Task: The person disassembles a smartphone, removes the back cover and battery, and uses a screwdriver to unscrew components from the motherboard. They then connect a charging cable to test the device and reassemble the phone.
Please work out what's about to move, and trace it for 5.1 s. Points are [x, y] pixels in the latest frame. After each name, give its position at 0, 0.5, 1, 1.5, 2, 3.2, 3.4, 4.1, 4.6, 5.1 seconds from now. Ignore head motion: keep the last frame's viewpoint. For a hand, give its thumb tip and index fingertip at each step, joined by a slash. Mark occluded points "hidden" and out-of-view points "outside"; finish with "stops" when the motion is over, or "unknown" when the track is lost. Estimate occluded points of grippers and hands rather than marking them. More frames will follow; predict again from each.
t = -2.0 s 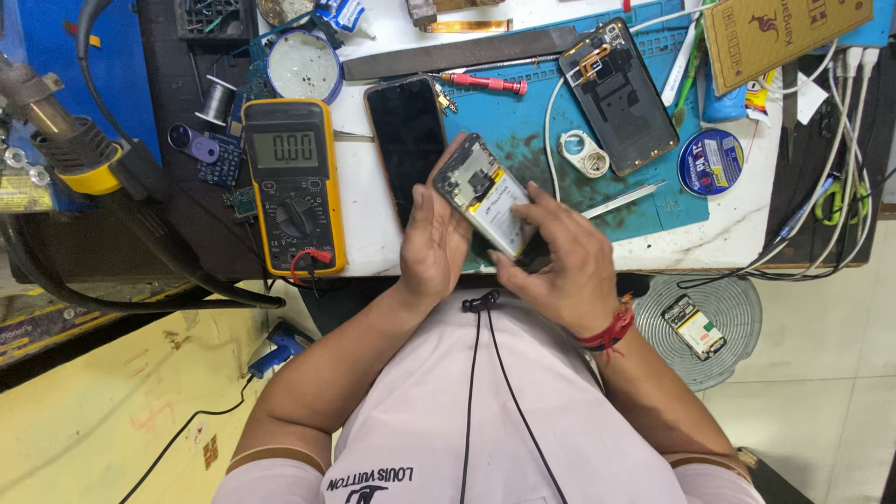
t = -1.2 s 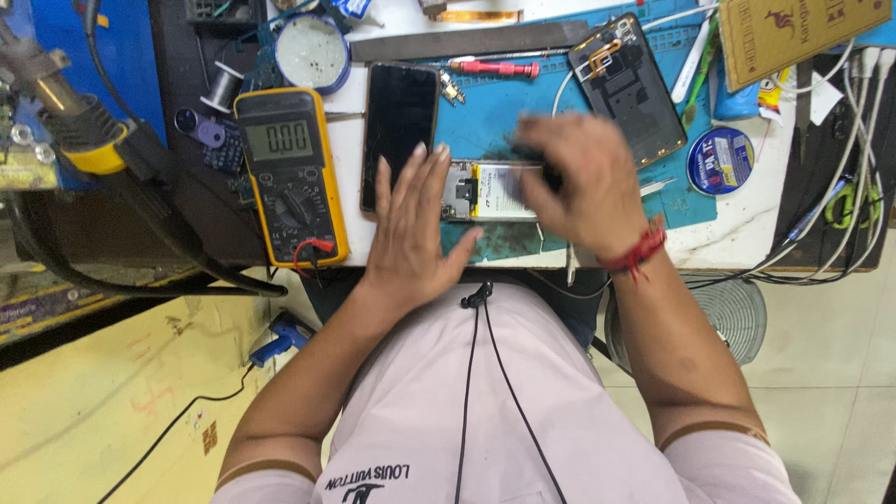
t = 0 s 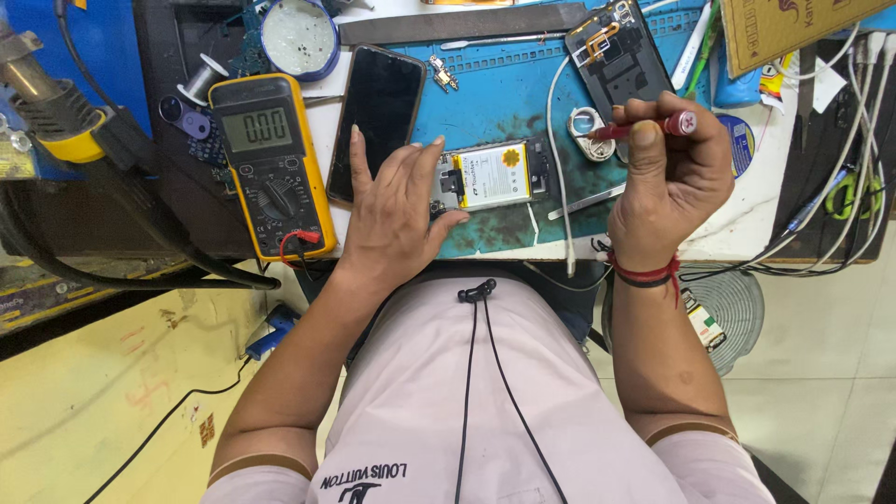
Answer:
opened smartphone with exposed battery: [490, 176] [501, 178] [496, 178] [470, 182] [465, 162] [439, 178] [436, 180] [436, 184] [438, 166] [446, 169]
red precision screwdriver: [641, 129] [524, 173] [507, 178] [462, 179] [467, 148] [446, 163] [444, 159] [449, 149] [451, 174] [436, 176]
grey and black motherboard cover plate: [447, 183] [469, 181] [461, 180] [444, 183] [443, 163] [415, 181] [412, 183] [408, 188] [409, 170] [417, 172]
left hand: [468, 216]/[432, 138] [486, 217]/[448, 143] [478, 211]/[433, 137] [462, 215]/[416, 143] [460, 198]/[420, 120] [436, 212]/[394, 141] [435, 212]/[393, 142] [431, 217]/[395, 158] [431, 204]/[389, 137] [438, 206]/[398, 140]
right hand: [640, 121]/[663, 103] [526, 180]/[552, 151] [504, 179]/[524, 155] [456, 184]/[454, 169] [467, 153]/[462, 132] [452, 170]/[447, 147] [448, 171]/[453, 142] [456, 149]/[470, 124] [462, 175]/[476, 150] [442, 182]/[452, 162]

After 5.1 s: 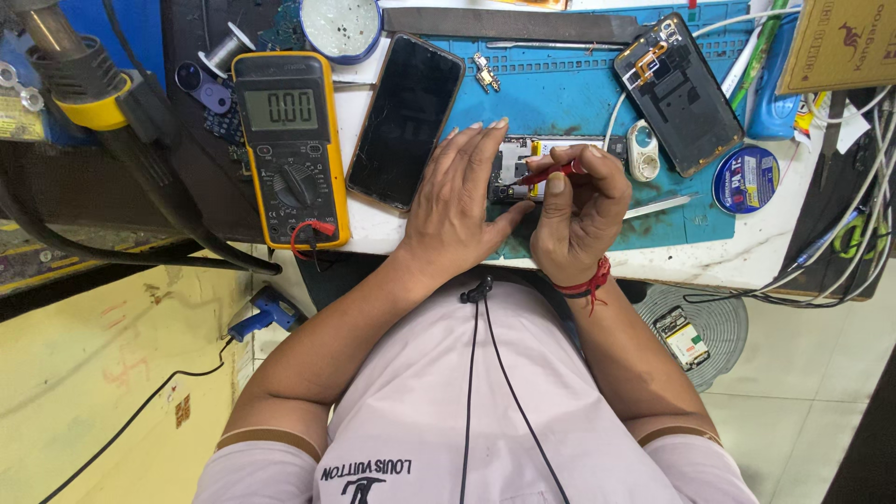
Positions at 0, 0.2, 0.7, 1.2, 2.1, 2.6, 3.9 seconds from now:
opened smartphone with exposed battery: [552, 165] [552, 165] [552, 166] [557, 167] [542, 185] [582, 180] [577, 156]
red precision screwdriver: [547, 172] [547, 172] [542, 187] [549, 175] [518, 177] hidden [522, 114]
grey and black motherboard cover plate: [511, 165] [511, 165] [511, 167] [513, 168] [498, 186] hidden [508, 157]
left hand: [525, 210]/[500, 120] [526, 209]/[501, 119] [524, 211]/[499, 122] [530, 212]/[489, 115] [516, 224]/[469, 127] [508, 210]/[469, 121] [528, 203]/[473, 81]
right hand: [552, 181]/[582, 156] [554, 182]/[585, 155] [550, 195]/[578, 172] [553, 186]/[588, 170] [513, 181]/[541, 167] [480, 170]/[486, 144] [529, 115]/[533, 87]

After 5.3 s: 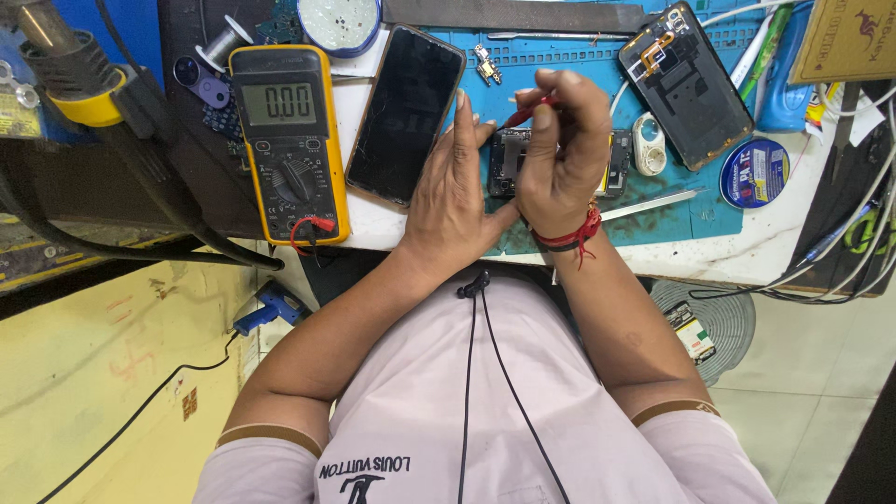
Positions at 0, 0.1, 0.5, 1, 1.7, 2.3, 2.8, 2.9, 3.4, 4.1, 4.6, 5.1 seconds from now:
opened smartphone with exposed battery: [557, 162] [557, 164] [616, 172] [681, 170] [676, 153] [646, 154] [592, 176] [582, 185] [541, 189] [522, 171] [530, 167] [544, 172]
red precision screwdriver: [526, 111] [520, 116] hidden hidden hidden hidden [552, 112] [551, 133] [581, 198] [553, 175] [561, 169] [571, 170]
grey and black motherboard cover plate: [505, 161] [500, 164] hidden hidden hidden hidden hidden [527, 181] [502, 186] [482, 171] [491, 168] [504, 175]
left hand: [525, 204]/[456, 95] [525, 207]/[455, 99] [550, 204]/[483, 113] [603, 209]/[564, 109] [595, 199]/[548, 88] [568, 197]/[516, 89] [544, 215]/[474, 110] [539, 223]/[470, 120] [520, 228]/[475, 127] [501, 207]/[462, 116] [507, 204]/[476, 114] [519, 208]/[496, 119]
right hand: [539, 111]/[562, 80] [519, 123]/[533, 106] [524, 150]/[525, 131] [597, 142]/[602, 118] [591, 111]/[603, 78] [560, 105]/[565, 75] [542, 121]/[559, 89] [569, 125]/[589, 96] [553, 196]/[544, 168] [531, 174]/[510, 163] [534, 166]/[517, 152] [554, 157]/[527, 154]

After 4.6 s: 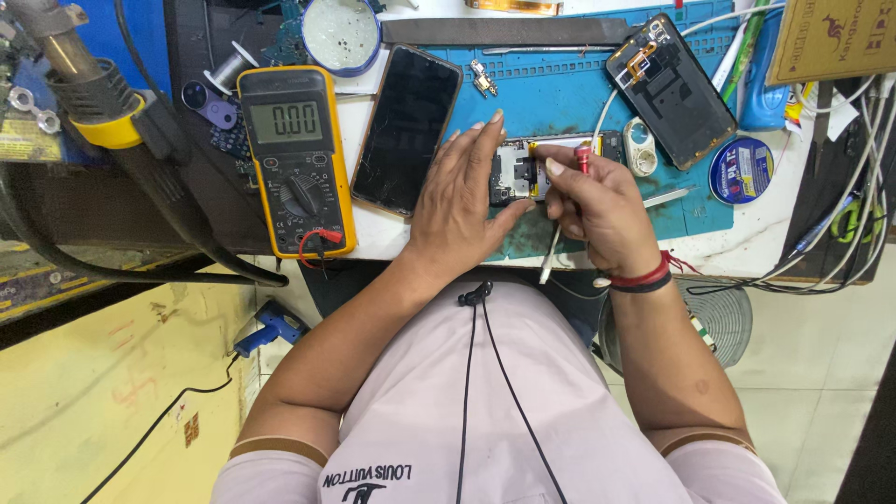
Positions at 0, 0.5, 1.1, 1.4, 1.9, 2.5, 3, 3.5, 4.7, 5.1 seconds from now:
opened smartphone with exposed battery: [552, 167] [562, 171] [567, 179] [571, 182] [588, 177] [572, 172] [566, 163] [565, 161] [579, 169] [584, 166]
red precision screwdriver: [584, 168] [595, 168] [597, 169] [608, 172] [735, 170] [586, 210] [560, 194] [550, 197] hidden [542, 195]
grey and black motherboard cover plate: [511, 169] [517, 175] [520, 187] [523, 188] [531, 190] [523, 188] [521, 177] [519, 175] hidden hidden
left hand: [528, 207]/[495, 113] [540, 211]/[516, 117] [548, 219]/[533, 160] [561, 223]/[546, 163] [580, 220]/[567, 152] [557, 219]/[541, 149] [551, 205]/[529, 136] [542, 207]/[529, 134] [543, 209]/[542, 142] [559, 204]/[550, 137]
right hand: [556, 165]/[535, 152] [577, 155]/[546, 154] [574, 167]/[553, 162] [589, 172]/[569, 167] [701, 168]/[721, 146] [596, 225]/[631, 211] [564, 205]/[596, 188] [556, 208]/[581, 191] [539, 215]/[538, 213] [543, 212]/[540, 206]

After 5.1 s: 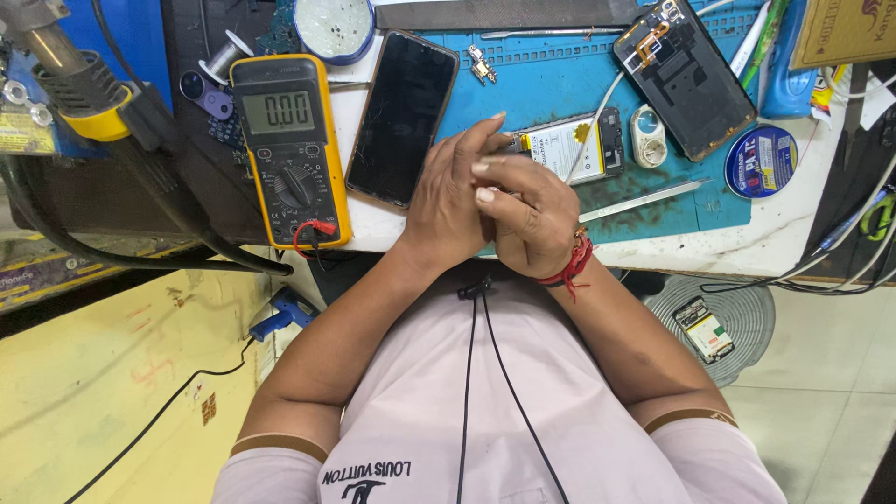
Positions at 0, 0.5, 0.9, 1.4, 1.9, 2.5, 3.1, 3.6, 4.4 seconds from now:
opened smartphone with exposed battery: [557, 150] [558, 150] [556, 145] [560, 161] [597, 163] [597, 163] [578, 150] [585, 146] [605, 148]
red precision screwdriver: [484, 182] hidden hidden hidden [655, 127] [644, 111] [565, 18] [630, 23] [630, 23]
grey and black motherboard cover plate: hidden hidden hidden hidden [529, 85] [525, 67] stops
thick white charging cable: [589, 132] [589, 132] [589, 132] [589, 132] [589, 132] [589, 132] [589, 132] [589, 132] [683, 150]
left hand: [518, 193]/[497, 114] [515, 195]/[496, 115] [509, 193]/[494, 109] [519, 207]/[510, 132] [577, 150]/[590, 65] [590, 203]/[580, 156] [564, 196]/[564, 154] [555, 191]/[549, 133] [581, 194]/[580, 136]
right hand: [489, 201]/[477, 194] [489, 198]/[479, 194] [489, 188]/[488, 181] [502, 211]/[509, 200] [742, 161]/[784, 141] [738, 111]/[783, 85] [606, 36]/[616, 4] [616, 180]/[614, 154] [692, 216]/[687, 201]

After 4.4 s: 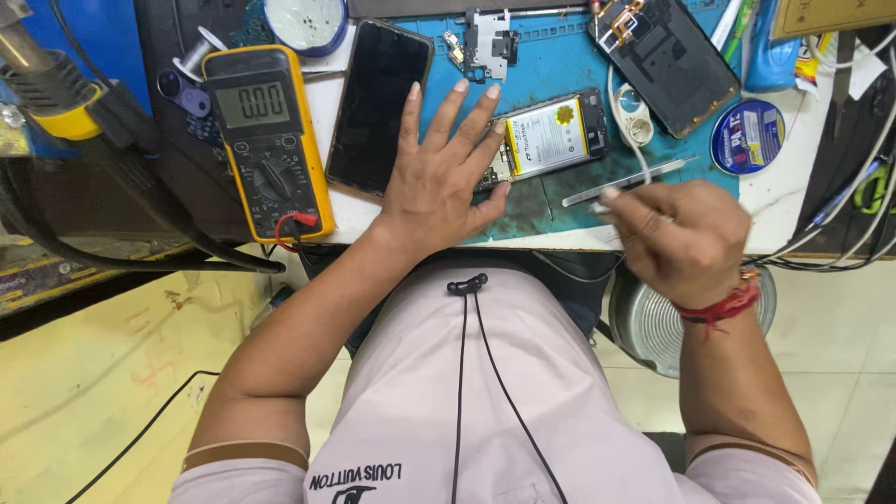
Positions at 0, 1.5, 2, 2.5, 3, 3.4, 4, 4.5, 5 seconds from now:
opened smartphone with exposed battery: [539, 139] [523, 160] [471, 151] [470, 190] [477, 208] [466, 204] [459, 196] [457, 174] [455, 190]
thick white charging cable: [629, 137] [617, 152] [569, 181] [569, 181] [569, 181] [569, 181] [569, 181] [555, 171] [592, 194]
thin off-white charging cable: hidden hidden [574, 296] [541, 339] [545, 285] [542, 279] [524, 261] [532, 257] [537, 282]
black phone back cover: [665, 59] [665, 59] [665, 59] [665, 59] [665, 59] [665, 59] [665, 59] [665, 59] [629, 91]
left hand: [506, 189]/[499, 126] [578, 245]/[578, 191] [499, 195]/[516, 197] [485, 228]/[499, 229] [500, 250]/[515, 255] [501, 253]/[513, 253] [493, 247]/[499, 251] [488, 227]/[490, 228] [488, 243]/[490, 245]
right hand: [617, 209]/[606, 193] [598, 219]/[610, 197] [565, 296]/[574, 294] [544, 339]/[533, 325] [547, 293]/[557, 280] [542, 286]/[553, 275] [525, 268]/[534, 256] [551, 225]/[561, 216] [670, 170]/[688, 164]

